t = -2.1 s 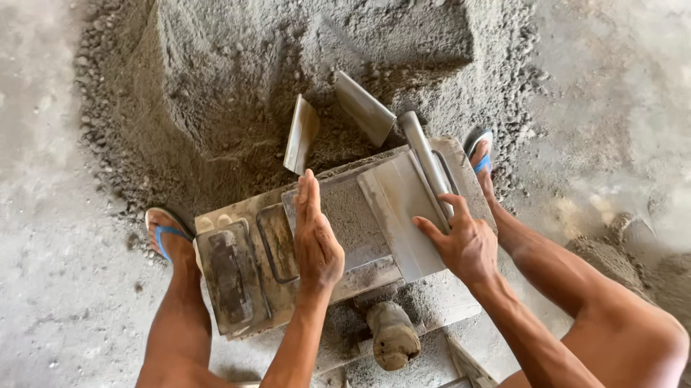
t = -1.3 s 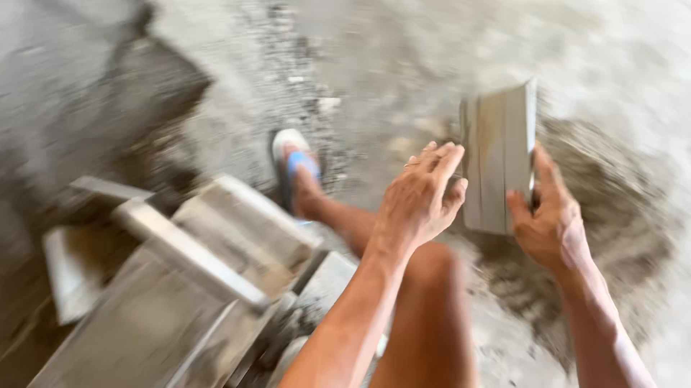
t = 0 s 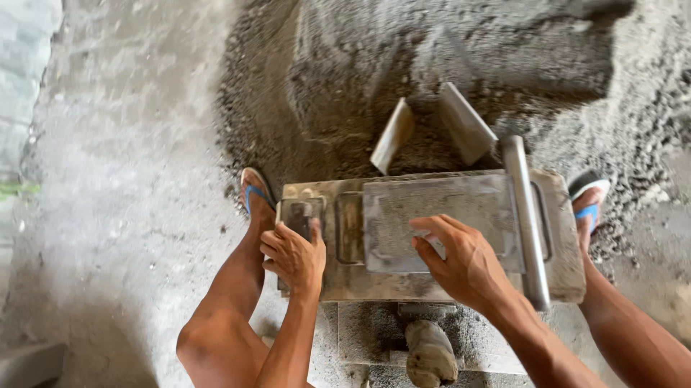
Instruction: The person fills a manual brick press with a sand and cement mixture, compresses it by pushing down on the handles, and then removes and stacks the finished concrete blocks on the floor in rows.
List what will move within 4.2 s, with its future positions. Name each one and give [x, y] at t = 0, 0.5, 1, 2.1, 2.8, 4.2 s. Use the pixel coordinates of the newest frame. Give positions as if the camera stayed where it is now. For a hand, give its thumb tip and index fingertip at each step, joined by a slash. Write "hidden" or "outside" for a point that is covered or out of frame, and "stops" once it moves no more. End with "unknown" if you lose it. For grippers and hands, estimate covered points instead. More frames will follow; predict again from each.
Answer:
steel pipe: [526, 221] [526, 221] [514, 219] [499, 223] [532, 262] [471, 294]
metal press lid with handle: [301, 228] [320, 226] [445, 223] [437, 224] stops
left hand: [309, 223]/[287, 228] [320, 219]/[294, 216] [456, 246]/[434, 214] [335, 254]/[304, 216] [455, 249]/[438, 186] [416, 253]/[400, 188]
right hand: [420, 240]/[410, 228] [560, 239]/[562, 238] [542, 245]/[531, 247] [425, 260]/[427, 239] [550, 256]/[553, 240] [438, 227]/[442, 262]

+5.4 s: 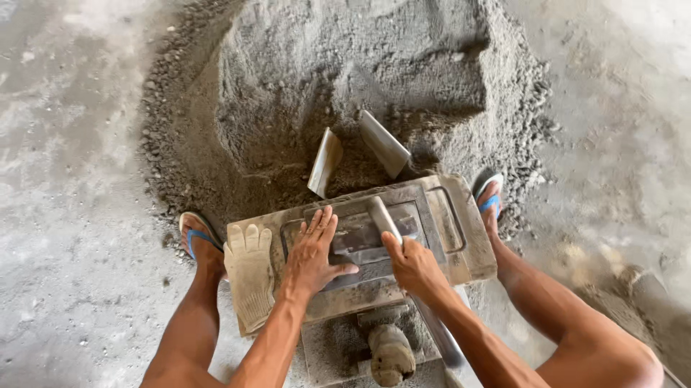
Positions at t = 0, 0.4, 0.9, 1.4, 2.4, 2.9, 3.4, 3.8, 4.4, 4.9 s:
steel pipe: [418, 282] [397, 294] [402, 295] [478, 237] [462, 221] stops
metal press lid with handle: [367, 235] [367, 235] [367, 235] [367, 235] [369, 279] [403, 385] outside [420, 380] [396, 361] [237, 280]
metal brick mold with handles: [365, 239] [365, 239] [365, 239] [376, 249] [370, 284] [404, 380] [396, 345] [396, 335] stops
left hand: [359, 267]/[334, 214] [347, 279]/[323, 220] [346, 276]/[322, 217] [292, 223]/[292, 242] [308, 214]/[297, 232] [306, 353]/[310, 374] [329, 345]/[329, 347] [412, 375]/[395, 358] [403, 385]/[388, 352] [256, 275]/[241, 276]
right hand: [381, 237]/[393, 269] [372, 247]/[382, 277] [379, 249]/[389, 278] [461, 210]/[473, 218] [459, 275]/[451, 276] [489, 316]/[466, 339] [472, 317]/[460, 325] [486, 363]/[461, 345] [441, 353]/[425, 329] [252, 259]/[236, 247]

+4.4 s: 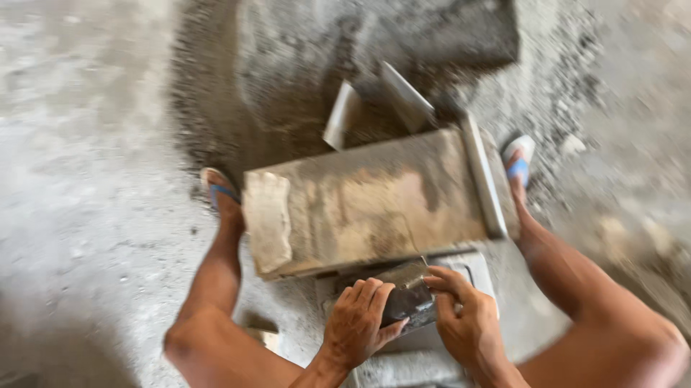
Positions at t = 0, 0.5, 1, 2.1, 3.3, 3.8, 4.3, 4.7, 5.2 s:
metal press lid with handle: [397, 299] [253, 221] [264, 215] stops
concrete block: [416, 336] [416, 336] [416, 336] outside outside outside outside outside outside
black rectangular base plate: hidden hidden hidden hidden hidden hidden outside outside [58, 381]
left hand: [404, 323]/[390, 291] [270, 222]/[256, 221] [305, 269]/[322, 270] outside unknown
right hand: [443, 294]/[429, 272] [265, 202]/[251, 191] [473, 246]/[463, 235] outside/[145, 54] outside outside [6, 379]/[37, 374] [22, 370]/[57, 362] [35, 381]/[62, 378]

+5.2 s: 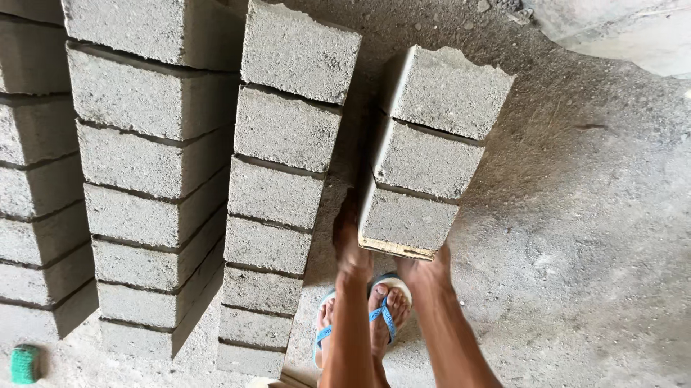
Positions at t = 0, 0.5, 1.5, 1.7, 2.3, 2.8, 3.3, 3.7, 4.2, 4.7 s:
black rectangular base plate: [397, 250] [410, 387] hidden hidden outside outside outside outside stops
left hand: [350, 211]/[359, 190] [304, 340]/[334, 295] unknown
right hand: [419, 217]/[398, 221] [444, 335]/[413, 333] unknown

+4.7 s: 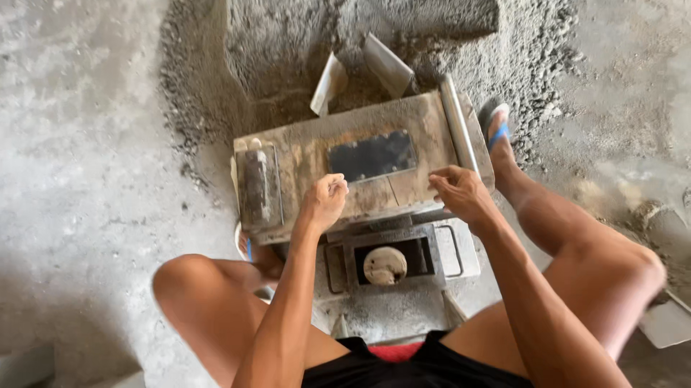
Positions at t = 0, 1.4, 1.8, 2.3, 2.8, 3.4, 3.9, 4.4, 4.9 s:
metal scoop blade: [328, 84] [328, 84] [328, 84] [338, 58] [541, 1] [446, 8] [330, 42] [312, 83] [307, 50]
wide metal scoop blade: [388, 66] [388, 66] [388, 66] [418, 28] [567, 141] [507, 28] [397, 42] [388, 70] [400, 58]
metal brick mold with handles: [393, 262] [381, 167] [378, 175] stops
left hand: [344, 185]/[342, 178] [281, 152]/[296, 171] [283, 99]/[286, 104] [335, 57]/[326, 56] outside/[525, 3] [430, 21]/[433, 17] [324, 62]/[323, 57] [314, 99]/[316, 108] [310, 67]/[312, 76]
right hand: [429, 173]/[431, 174] [458, 120]/[446, 136] [433, 62]/[436, 63] [438, 32]/[435, 33] [583, 132]/[588, 142] [499, 32]/[495, 47] [399, 50]/[405, 61] [391, 79]/[394, 90] [402, 74]/[399, 81]

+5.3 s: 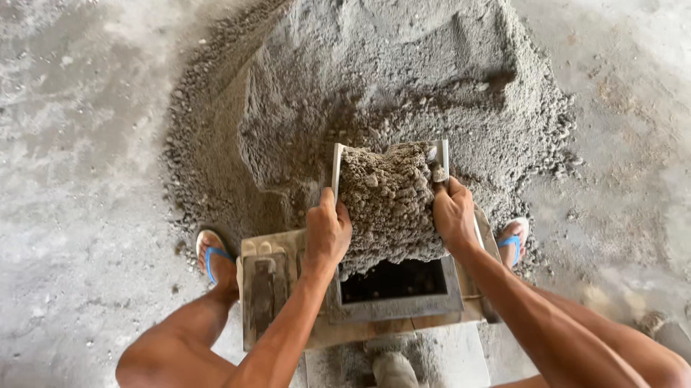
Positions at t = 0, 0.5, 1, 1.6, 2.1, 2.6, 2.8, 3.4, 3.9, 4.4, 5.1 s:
metal scoop blade: [337, 178] [361, 182] [376, 222] [307, 221] [348, 235] [390, 245] [405, 259] [309, 241] [304, 230] [337, 243] [393, 248]
wide metal scoop blade: [443, 172] [409, 230] [398, 283] [362, 208] [393, 263] [422, 341] [394, 292] [395, 196] [365, 210] [429, 222] [380, 280]
left hand: [337, 205]/[341, 205] [341, 204]/[338, 201] [361, 250]/[376, 236] [320, 245]/[309, 242] [344, 285]/[340, 255] [356, 258]/[370, 237] [369, 273]/[398, 254] [307, 251]/[290, 242] [319, 255]/[298, 243] [349, 282]/[333, 253] [362, 265]/[380, 252]
right hand: [439, 186]/[427, 198] [444, 253]/[442, 252] [423, 270]/[426, 277] [369, 210]/[378, 212] [431, 264]/[401, 258] [470, 312]/[444, 288] [431, 283]/[417, 282] [404, 190]/[404, 193] [372, 209]/[375, 203] [443, 250]/[432, 236] [416, 276]/[415, 277]

